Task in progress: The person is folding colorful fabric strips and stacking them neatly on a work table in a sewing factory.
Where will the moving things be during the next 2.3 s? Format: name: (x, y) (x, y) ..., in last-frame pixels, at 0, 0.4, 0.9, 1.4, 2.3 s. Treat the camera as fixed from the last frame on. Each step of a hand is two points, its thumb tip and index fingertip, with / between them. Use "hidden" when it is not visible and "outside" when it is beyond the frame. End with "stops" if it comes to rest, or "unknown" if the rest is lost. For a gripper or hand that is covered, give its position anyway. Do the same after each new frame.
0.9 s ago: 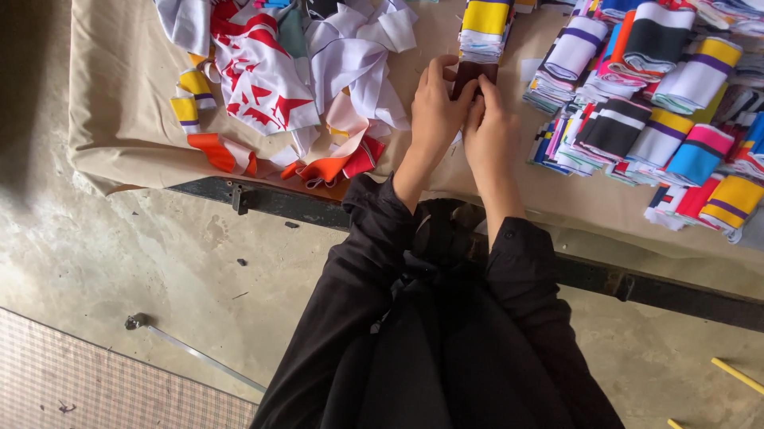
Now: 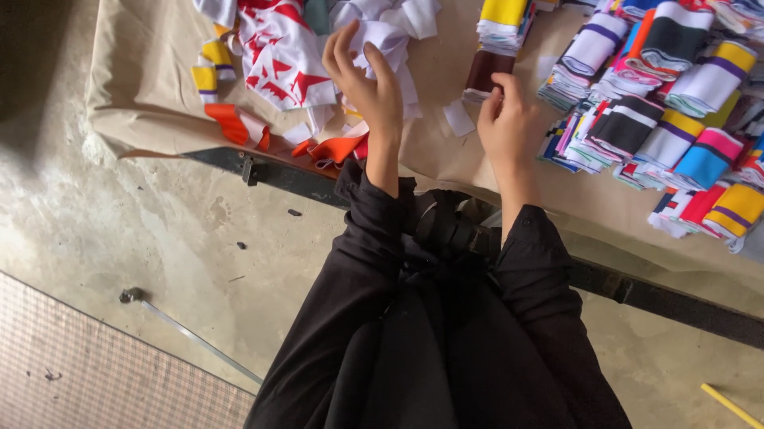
bunch of folded yellow, black and white fabric strips: (503, 15) (503, 15) (503, 15) (479, 10) (473, 20)
left hand: (367, 48)/(357, 26) (242, 84)/(218, 77) (399, 32)/(393, 7) (472, 14)/(429, 16) (454, 38)/(432, 38)
right hand: (496, 93)/(491, 82) (491, 98)/(483, 90) (491, 92)/(484, 81) (484, 98)/(476, 91) (488, 98)/(482, 86)

